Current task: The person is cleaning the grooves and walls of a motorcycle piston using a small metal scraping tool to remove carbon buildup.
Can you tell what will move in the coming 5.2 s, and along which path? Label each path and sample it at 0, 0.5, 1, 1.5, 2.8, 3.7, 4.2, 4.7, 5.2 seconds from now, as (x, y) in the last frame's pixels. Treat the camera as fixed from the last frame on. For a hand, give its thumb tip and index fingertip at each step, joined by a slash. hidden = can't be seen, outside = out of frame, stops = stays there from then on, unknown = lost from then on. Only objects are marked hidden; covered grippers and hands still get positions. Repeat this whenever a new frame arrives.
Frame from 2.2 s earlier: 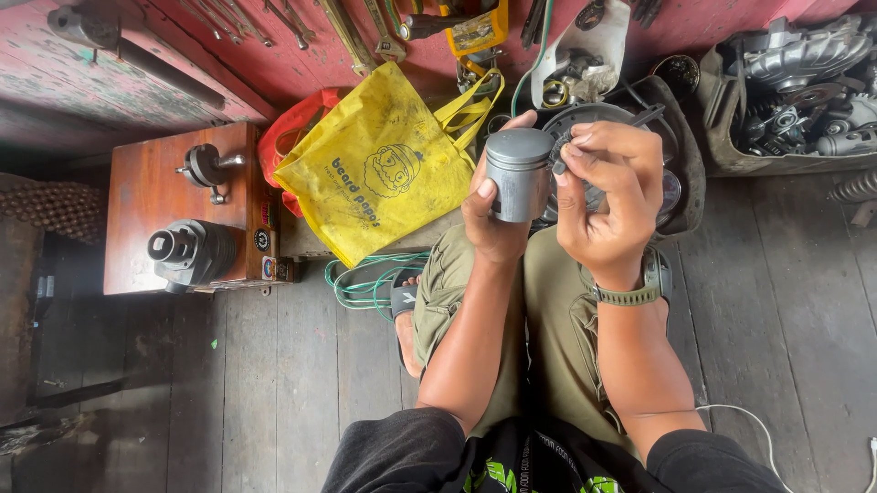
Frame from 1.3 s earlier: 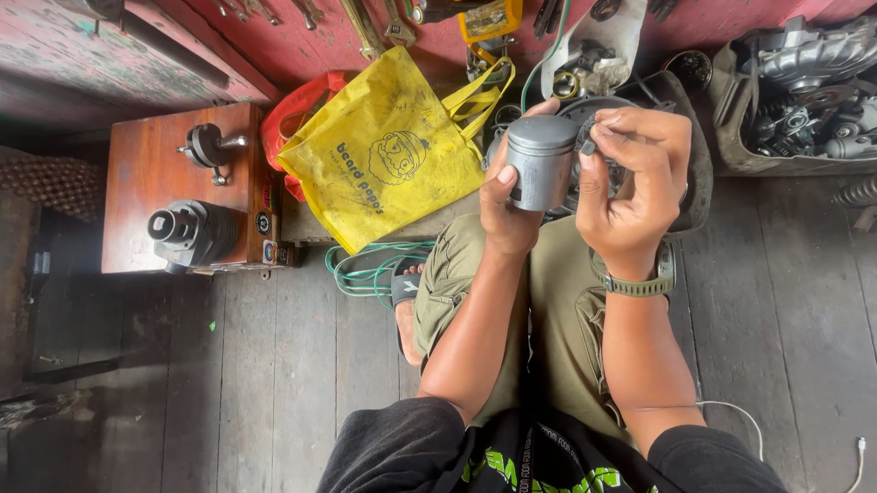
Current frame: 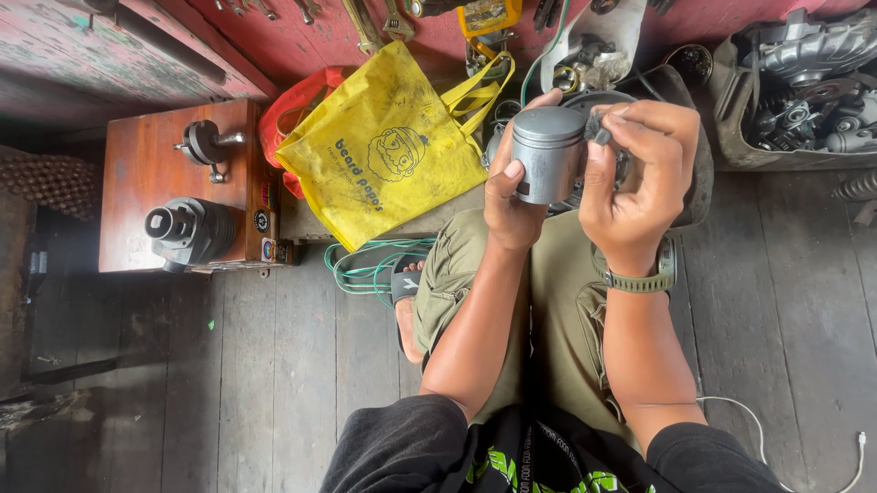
thin flat metal scraping tool: (599, 127) (596, 127) (591, 133) (591, 129) (584, 138) stops
left hand: (516, 170)/(551, 95) (512, 172)/(548, 94) (514, 171)/(545, 94) (520, 182)/(543, 98) (518, 183)/(541, 101) (521, 182)/(542, 97) (515, 178)/(539, 96) (515, 177)/(537, 96) (515, 175)/(530, 93)
right hand: (597, 134)/(613, 122) (593, 132)/(604, 125) (588, 144)/(600, 137) (591, 126)/(590, 124) (585, 144)/(582, 134) (578, 147)/(579, 139) (584, 145)/(593, 135) (580, 146)/(588, 137) (577, 145)/(585, 135)

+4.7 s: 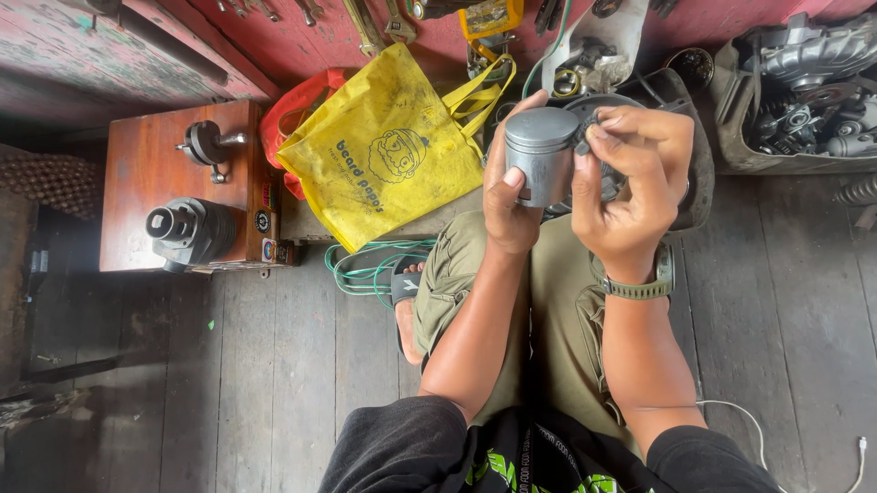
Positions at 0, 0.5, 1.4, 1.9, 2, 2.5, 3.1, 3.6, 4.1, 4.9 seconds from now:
left hand: (517, 178)/(539, 97) (517, 176)/(532, 94) (524, 177)/(534, 94) (527, 180)/(532, 96) (527, 179)/(532, 97) (528, 182)/(525, 98) (539, 179)/(526, 98) (546, 172)/(524, 96) (557, 172)/(524, 98) (571, 163)/(517, 98)

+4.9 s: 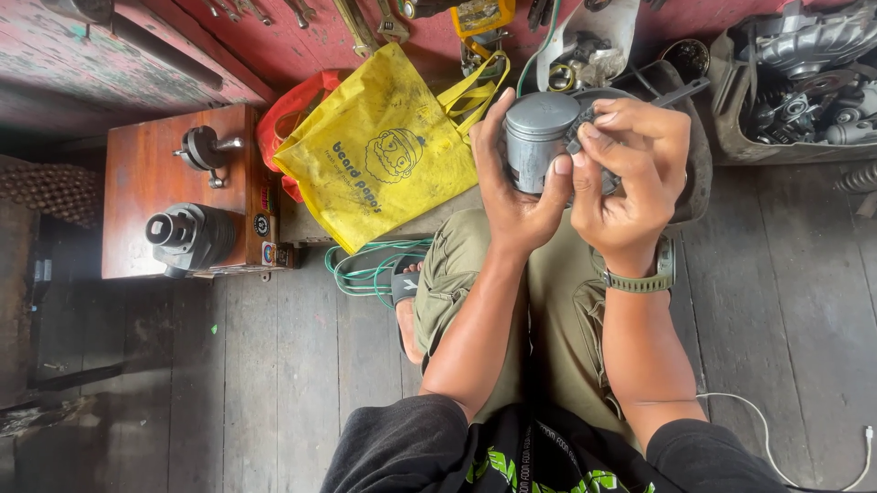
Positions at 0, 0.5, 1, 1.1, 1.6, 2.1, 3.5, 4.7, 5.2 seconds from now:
right hand: (580, 143)/(582, 137) (586, 132)/(590, 123) (581, 141)/(584, 133) (584, 135)/(587, 125) (585, 135)/(589, 125) (585, 140)/(588, 129) (585, 135)/(580, 126) (592, 129)/(587, 121) (588, 142)/(583, 134)

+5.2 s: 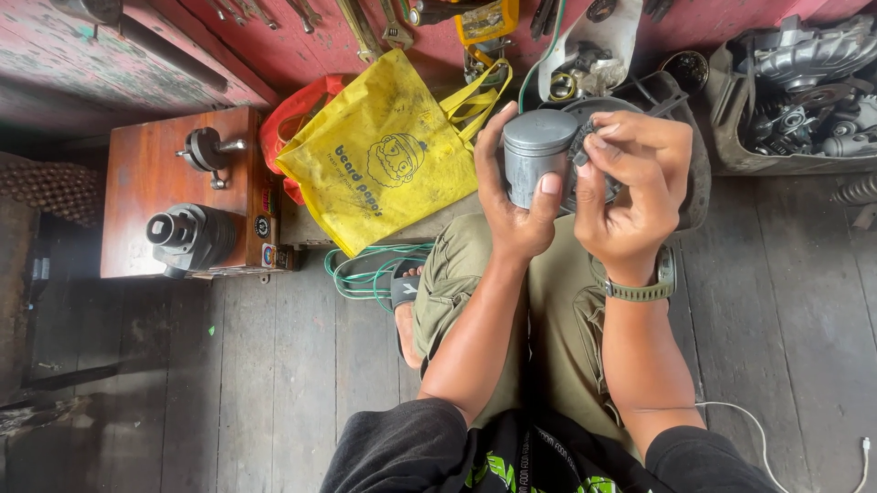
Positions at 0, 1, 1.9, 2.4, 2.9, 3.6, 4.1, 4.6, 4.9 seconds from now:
left hand: (560, 180)/(513, 112) (551, 182)/(511, 114) (545, 187)/(505, 114) stops

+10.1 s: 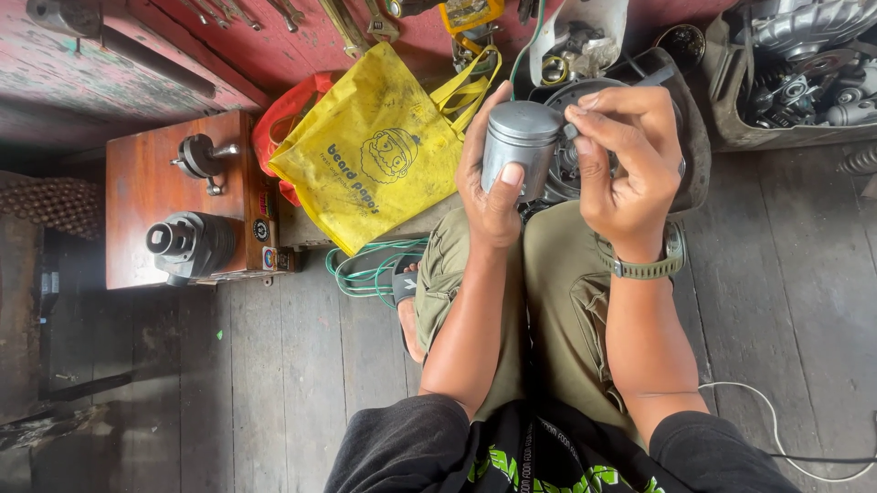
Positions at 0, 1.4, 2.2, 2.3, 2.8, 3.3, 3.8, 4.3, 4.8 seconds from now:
left hand: (517, 173)/(504, 94) (538, 172)/(505, 93) (534, 167)/(500, 94) (530, 170)/(498, 93) (539, 164)/(497, 95) (546, 162)/(496, 93) stops

